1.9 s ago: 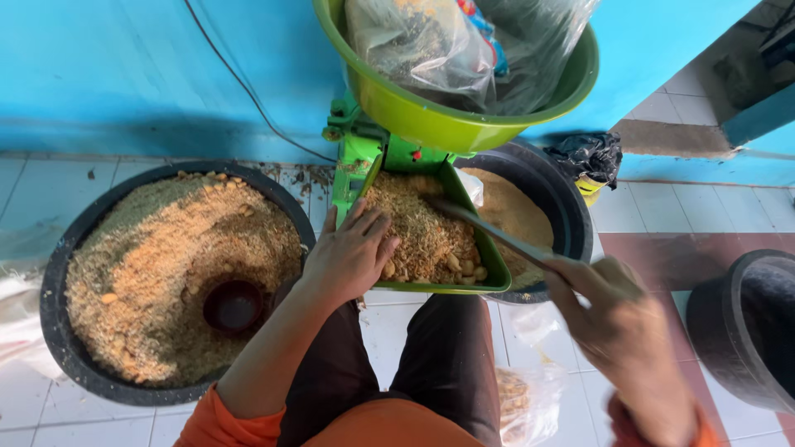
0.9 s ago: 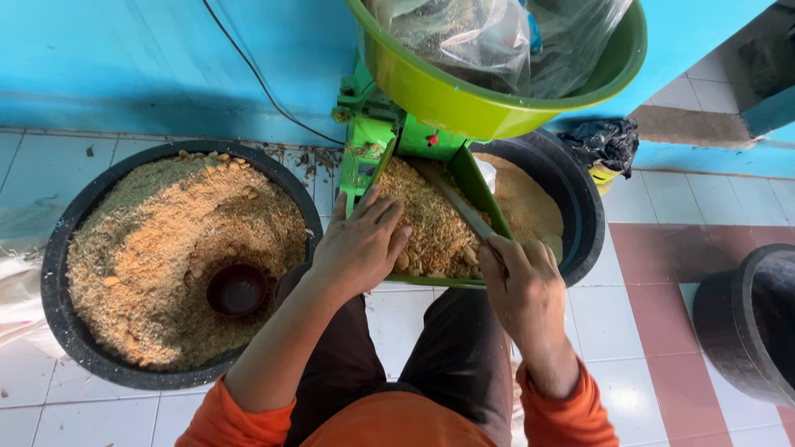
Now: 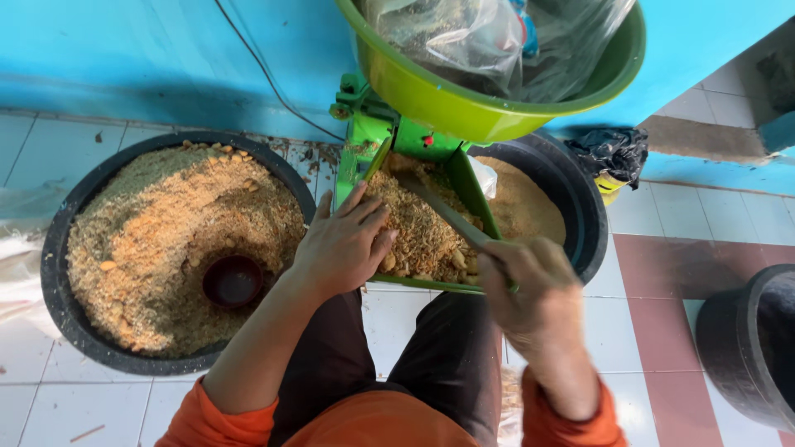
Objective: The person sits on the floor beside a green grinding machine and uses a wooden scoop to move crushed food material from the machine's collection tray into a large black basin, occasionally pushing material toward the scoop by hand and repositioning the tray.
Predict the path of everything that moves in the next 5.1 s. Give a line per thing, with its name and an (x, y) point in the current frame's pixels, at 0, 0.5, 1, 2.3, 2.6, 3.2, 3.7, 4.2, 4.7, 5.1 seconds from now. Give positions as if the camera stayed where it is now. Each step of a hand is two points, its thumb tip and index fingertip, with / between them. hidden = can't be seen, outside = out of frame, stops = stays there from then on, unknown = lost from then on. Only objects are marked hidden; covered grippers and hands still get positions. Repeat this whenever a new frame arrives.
flat wooden stick: (452, 217) (457, 207) (466, 208) (449, 210) (461, 208) (485, 225) (451, 206) (534, 246) (491, 218) (461, 205)
left hand: (389, 236)/(382, 208) (390, 235)/(382, 210) (397, 211)/(388, 188) (380, 215)/(376, 210) (383, 217)/(378, 212) (380, 215)/(378, 209) (378, 221)/(374, 211) (396, 185)/(390, 190) (392, 191)/(384, 184) (386, 198)/(380, 194)
right hand: (479, 251)/(486, 242) (473, 243)/(480, 235) (490, 255)/(494, 245) (475, 248)/(480, 239) (490, 248)/(497, 243) (517, 249)/(524, 247) (466, 240)/(473, 234) (592, 276)/(602, 272) (528, 254)/(555, 247) (492, 246)/(515, 242)

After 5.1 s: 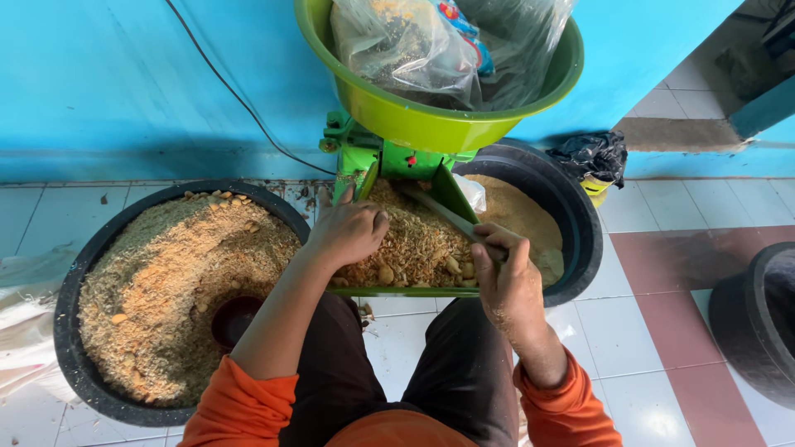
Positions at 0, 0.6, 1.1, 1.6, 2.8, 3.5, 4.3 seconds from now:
flat wooden stick: (450, 216) (447, 223) (431, 217) (452, 224) (447, 217) (487, 244) (429, 227)
left hand: (381, 222)/(375, 219) (382, 223)/(379, 217) (380, 222)/(378, 219) (382, 224)/(378, 218) (378, 232)/(377, 217) (365, 233)/(363, 228) (370, 237)/(367, 229)
right hand: (484, 251)/(505, 244) (467, 258)/(482, 252) (446, 253)/(460, 243) (485, 260)/(497, 249) (487, 240)/(496, 229) (542, 261)/(565, 251) (449, 263)/(467, 254)

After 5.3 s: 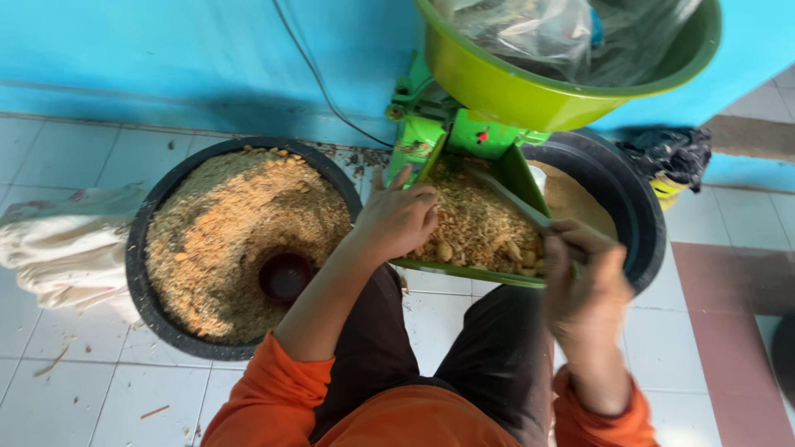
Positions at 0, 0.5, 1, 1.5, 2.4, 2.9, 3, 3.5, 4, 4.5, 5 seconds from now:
flat wooden stick: (518, 205) (494, 213) (627, 244) (554, 221) (517, 203) (553, 212) (553, 211) (517, 197) (506, 199) (536, 210) (528, 205)
left hand: (431, 213)/(429, 203) (428, 213)/(426, 203) (472, 224)/(474, 199) (473, 238)/(475, 223) (458, 223)/(457, 216) (438, 207)/(432, 201) (438, 208)/(433, 198) (435, 209)/(428, 203) stops
right hand: (552, 238)/(575, 236) (513, 251)/(533, 246) (711, 271)/(751, 276) (600, 250)/(625, 245) (547, 247)/(565, 245) (588, 253)/(612, 251) (584, 245)/(604, 242) (534, 235)/(548, 229) (525, 240)/(537, 234) (571, 246)/(584, 242) (567, 227)/(587, 222)

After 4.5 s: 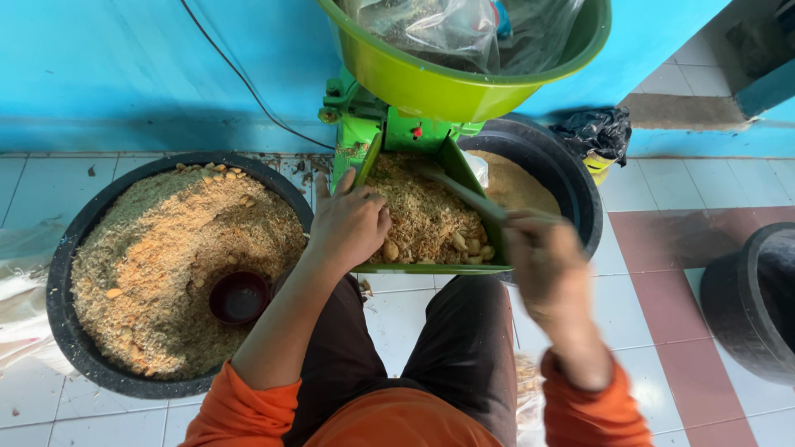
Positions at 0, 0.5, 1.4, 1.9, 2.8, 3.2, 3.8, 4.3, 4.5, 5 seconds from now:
flat wooden stick: (475, 200) (463, 196) (486, 222) (472, 205) (443, 187) (455, 192) (519, 210) (478, 211) (463, 206) (440, 191)
right hand: (511, 231)/(522, 226) (502, 214)/(519, 207) (519, 256)/(530, 254) (495, 236)/(509, 238) (457, 218)/(467, 217) (477, 232)/(487, 231) (580, 207)/(598, 193) (505, 237)/(517, 235) (491, 242)/(502, 240) (463, 238)/(475, 231)

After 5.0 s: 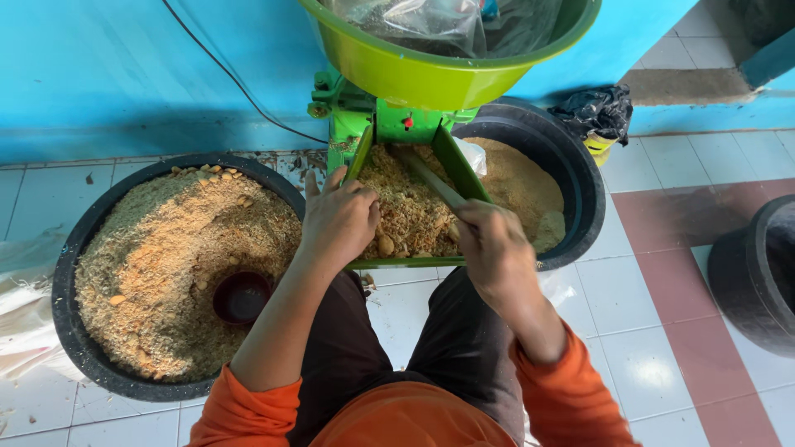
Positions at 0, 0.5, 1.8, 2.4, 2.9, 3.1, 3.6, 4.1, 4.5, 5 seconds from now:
flat wooden stick: (435, 183) (469, 193) (425, 188) (485, 217) (434, 188) (460, 191) (455, 197) (423, 196) (434, 197) (427, 186)
left hand: (372, 209)/(370, 204) (372, 205)/(372, 199) (370, 197)/(363, 196) (383, 196)/(376, 193) (382, 194)/(369, 210) (378, 194)/(367, 198) (369, 214)/(363, 214) (370, 218)/(363, 206) stops
right hand: (460, 228)/(471, 221) (503, 228)/(511, 222) (445, 237)/(456, 232) (518, 251)/(530, 250) (454, 236)/(462, 230) (496, 223)/(507, 221) (502, 211)/(518, 202) (451, 238)/(462, 232) (456, 234)/(467, 231) (440, 225)/(448, 220)

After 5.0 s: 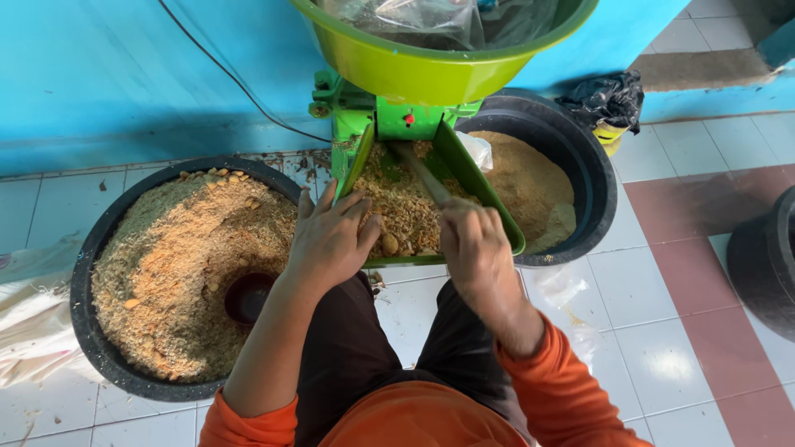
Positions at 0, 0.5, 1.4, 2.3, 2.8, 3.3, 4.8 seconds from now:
flat wooden stick: (430, 183) (464, 181) (523, 198) (434, 176) (470, 194) (451, 179) (484, 198)
left hand: (376, 220)/(366, 204) (396, 230)/(389, 215) (392, 240)/(395, 238) (406, 238)/(402, 225) (393, 163)/(381, 154) (371, 204)/(369, 190) (382, 207)/(381, 199)
right hand: (444, 222)/(451, 217) (504, 217)/(513, 212) (584, 226)/(600, 216) (452, 217)/(459, 210) (497, 237)/(506, 234) (464, 223)/(471, 212) (520, 237)/(527, 227)

